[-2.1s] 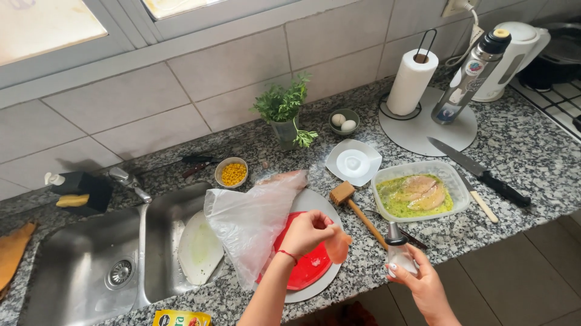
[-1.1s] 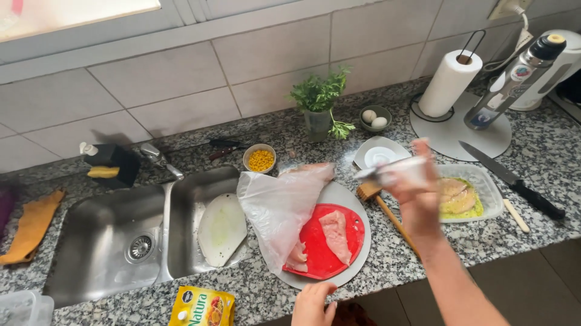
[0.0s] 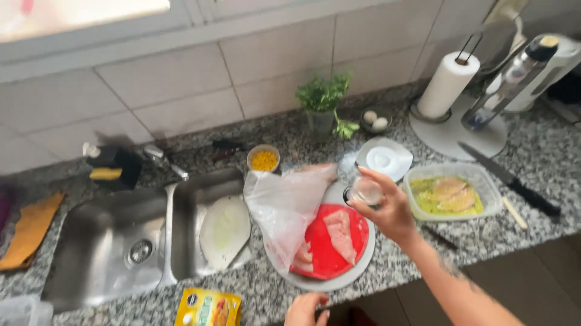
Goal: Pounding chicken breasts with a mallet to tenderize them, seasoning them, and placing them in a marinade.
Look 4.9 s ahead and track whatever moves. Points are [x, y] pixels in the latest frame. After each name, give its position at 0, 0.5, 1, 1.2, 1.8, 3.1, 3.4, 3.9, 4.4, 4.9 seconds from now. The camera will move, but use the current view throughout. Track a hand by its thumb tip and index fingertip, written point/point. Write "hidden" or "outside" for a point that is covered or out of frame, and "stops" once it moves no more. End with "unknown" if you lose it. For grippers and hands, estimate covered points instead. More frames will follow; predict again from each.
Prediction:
glass salt shaker with black and metal top: [364, 192] [365, 189] [382, 207] [380, 209] [376, 202] [393, 212] [383, 187] [387, 193] [405, 201] [419, 203]
flattened raw chicken fillet: [340, 235] [340, 235] [340, 235] [340, 235] [340, 235] [340, 235] [340, 235] [340, 235] [343, 222] [347, 215]
left hand: [324, 308]/[325, 294] [328, 308]/[329, 294] [329, 309]/[329, 298] [331, 311]/[332, 300] [334, 306]/[335, 298] [344, 282]/[341, 276] [343, 285]/[340, 278] [346, 258]/[349, 253] [344, 244]/[344, 240] [333, 213]/[338, 213]
right hand: [354, 198]/[365, 167] [357, 201]/[368, 171] [367, 216]/[382, 185] [370, 220]/[383, 188] [365, 212]/[380, 180] [378, 223]/[396, 188] [372, 202]/[392, 171] [374, 202]/[394, 173] [423, 192]/[408, 193] [440, 196]/[426, 195]

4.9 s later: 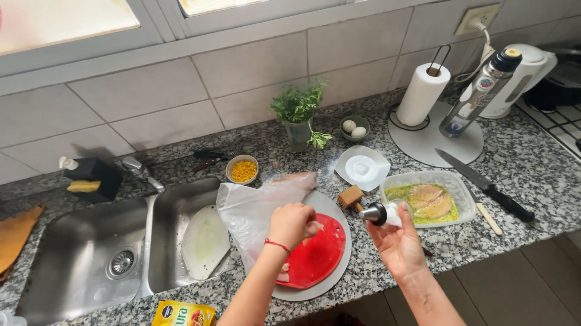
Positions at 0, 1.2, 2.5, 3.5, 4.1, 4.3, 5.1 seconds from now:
glass salt shaker with black and metal top: [383, 214] [317, 225] [312, 183] [320, 213] [317, 239] [316, 236] [319, 226]
flattened raw chicken fillet: [312, 227] [310, 245] stops
left hand: [304, 225]/[309, 225] outside/[273, 308] outside/[273, 313] outside/[232, 322] stops
right hand: [401, 207]/[391, 205] [308, 239]/[325, 207] [302, 195]/[318, 172] [294, 215]/[320, 197] [298, 243]/[324, 223] [301, 240]/[327, 223] [304, 234]/[332, 215]

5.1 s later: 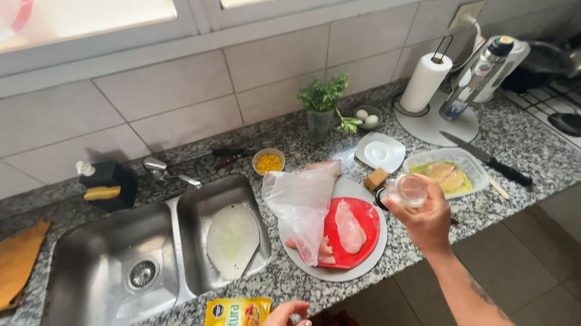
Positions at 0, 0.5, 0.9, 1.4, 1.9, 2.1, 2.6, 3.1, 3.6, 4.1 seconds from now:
glass salt shaker with black and metal top: [404, 190] [396, 171] [391, 169] [392, 170] [400, 173] [399, 175] [404, 195] [410, 219] [415, 224] [415, 224]
flattened raw chicken fillet: [350, 228] [350, 228] [350, 228] [350, 228] [350, 228] [350, 228] [350, 228] [350, 228] [351, 230] [373, 222]
left hand: [308, 320]/[308, 305] [308, 319]/[308, 305] [310, 317]/[309, 304] [312, 318]/[310, 305] [312, 318]/[311, 304] [314, 320]/[312, 306] [320, 318]/[320, 304] [359, 257]/[358, 242] [347, 204]/[337, 212] [373, 205]/[364, 212]
right hand: [394, 198]/[413, 180] [379, 176]/[396, 159] [375, 179]/[394, 158] [375, 181]/[395, 158] [382, 183]/[401, 164] [382, 182]/[400, 163] [413, 189]/[408, 189] [418, 226]/[417, 211] [449, 216]/[439, 204] [470, 216]/[455, 207]

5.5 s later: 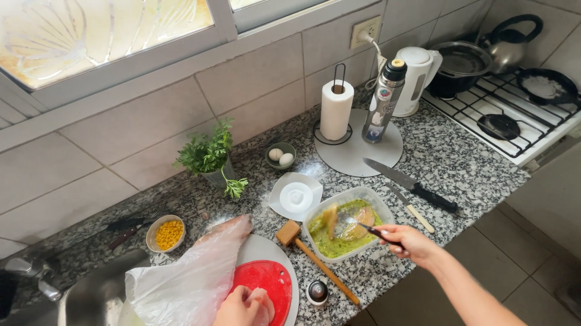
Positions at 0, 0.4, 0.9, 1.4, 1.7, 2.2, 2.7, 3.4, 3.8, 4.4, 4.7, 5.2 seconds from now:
flattened raw chicken fillet: [262, 305] [263, 269] [334, 225] [327, 232] [335, 237] [322, 230] [330, 225] [331, 226] [330, 233] [343, 243] [340, 235] [331, 244]
fork with dark handle: [370, 230] [403, 215] [408, 222] [351, 231] [355, 236] [344, 229] [354, 231] [339, 218] [341, 237] [356, 249] [352, 241] [337, 245]
left hand: [256, 299]/[251, 302] [264, 270]/[258, 274] [331, 219]/[326, 220] [303, 226]/[299, 211] [278, 262]/[272, 250] [291, 264]/[290, 259] [303, 259]/[301, 251] [295, 264]/[294, 257] [302, 258]/[299, 249] [316, 246]/[301, 225] [309, 243]/[306, 230] [304, 244]/[308, 237]
right hand: [383, 237]/[372, 229] [424, 223]/[411, 217] [435, 238]/[422, 227] [381, 243]/[360, 231] [381, 244]/[359, 234] [372, 240]/[352, 229] [380, 243]/[360, 232] [352, 230]/[343, 221] [367, 245]/[344, 234] [381, 259]/[368, 254] [369, 255]/[357, 245] [356, 249]/[344, 246]

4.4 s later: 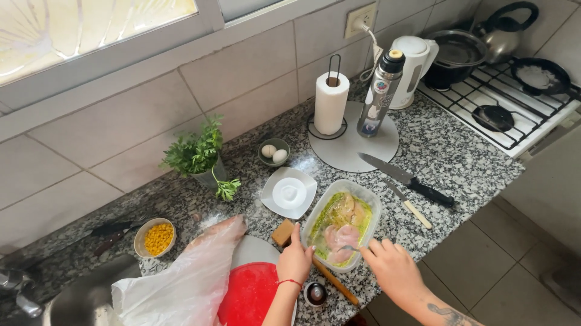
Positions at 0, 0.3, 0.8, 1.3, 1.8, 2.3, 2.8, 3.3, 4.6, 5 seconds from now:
flattened raw chicken fillet: [340, 242] [337, 234] [328, 243] [321, 234] [335, 239] [339, 245] [333, 238] stops
fork with dark handle: [354, 248] [349, 240] [334, 245] [346, 238] [354, 239] [361, 239] [359, 216] [362, 230] [356, 205] [362, 216]
translucent plastic bag: [178, 284] [178, 284] [178, 284] [178, 284] [178, 284] [178, 284] [178, 284] [178, 284] [178, 284] [156, 291]
left hand: [313, 246]/[297, 224] [306, 243]/[302, 230] [301, 245]/[305, 237] [303, 245]/[304, 235] [303, 246]/[304, 236] [303, 246]/[304, 235] [304, 246]/[304, 235] [304, 246]/[305, 234] outside [86, 310]/[62, 306]
right hand: [379, 258]/[366, 253] [367, 254]/[355, 244] [354, 249]/[342, 246] [370, 248]/[355, 243] [417, 238]/[402, 228] [388, 248]/[374, 241] [382, 226]/[365, 218] [384, 234]/[371, 231] [356, 218]/[357, 207] outside/[251, 314]

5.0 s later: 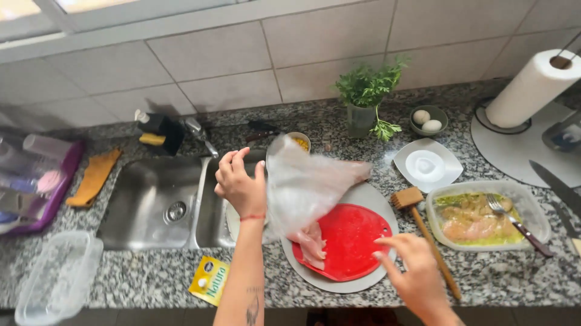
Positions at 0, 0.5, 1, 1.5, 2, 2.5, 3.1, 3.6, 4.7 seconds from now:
translucent plastic bag: [306, 184] [295, 191] stops
narrow raw chicken strip: [312, 251] [306, 247] [309, 251] [347, 230] [344, 231] [342, 234] [342, 234] [346, 232] [345, 238]
small knife with cream handle: [573, 235] [573, 235] [573, 235] [573, 235] [573, 235] [573, 235] [573, 235] [573, 235] [375, 281]
left hand: [264, 169]/[255, 157] [290, 249]/[298, 236] [294, 257]/[292, 250] [341, 228]/[342, 227] [337, 273]/[346, 254] [280, 189]/[250, 174] [321, 247]/[329, 240] [338, 272]/[349, 251] [336, 259]/[338, 257]
right hand: [378, 255]/[378, 242] [311, 253]/[318, 252] [324, 254]/[328, 256] [369, 274]/[370, 262] [406, 302]/[401, 295] [385, 292]/[379, 281] [466, 314]/[465, 298] [572, 273]/outside [386, 299]/[380, 281]

